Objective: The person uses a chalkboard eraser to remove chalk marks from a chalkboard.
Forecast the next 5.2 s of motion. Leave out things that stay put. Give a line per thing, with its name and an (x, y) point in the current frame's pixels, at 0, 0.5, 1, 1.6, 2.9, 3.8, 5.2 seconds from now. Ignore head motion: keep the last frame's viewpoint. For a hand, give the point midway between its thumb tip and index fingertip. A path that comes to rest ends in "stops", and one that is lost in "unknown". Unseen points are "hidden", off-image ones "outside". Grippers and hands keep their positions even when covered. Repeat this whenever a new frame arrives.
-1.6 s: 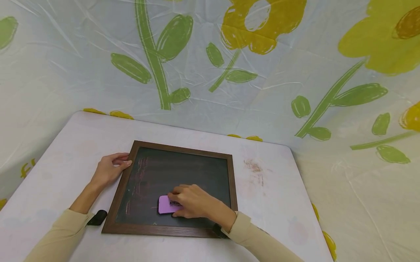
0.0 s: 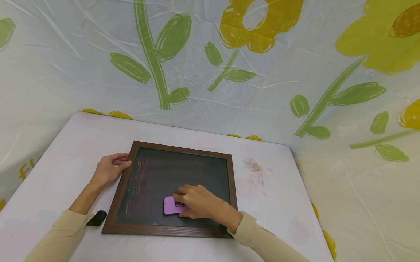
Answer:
purple chalkboard eraser: (177, 205) (189, 203) (198, 202) (204, 203) (215, 187) (226, 172) (254, 164)
right hand: (183, 208) (195, 206) (204, 205) (209, 206) (221, 190) (233, 174) (261, 166)

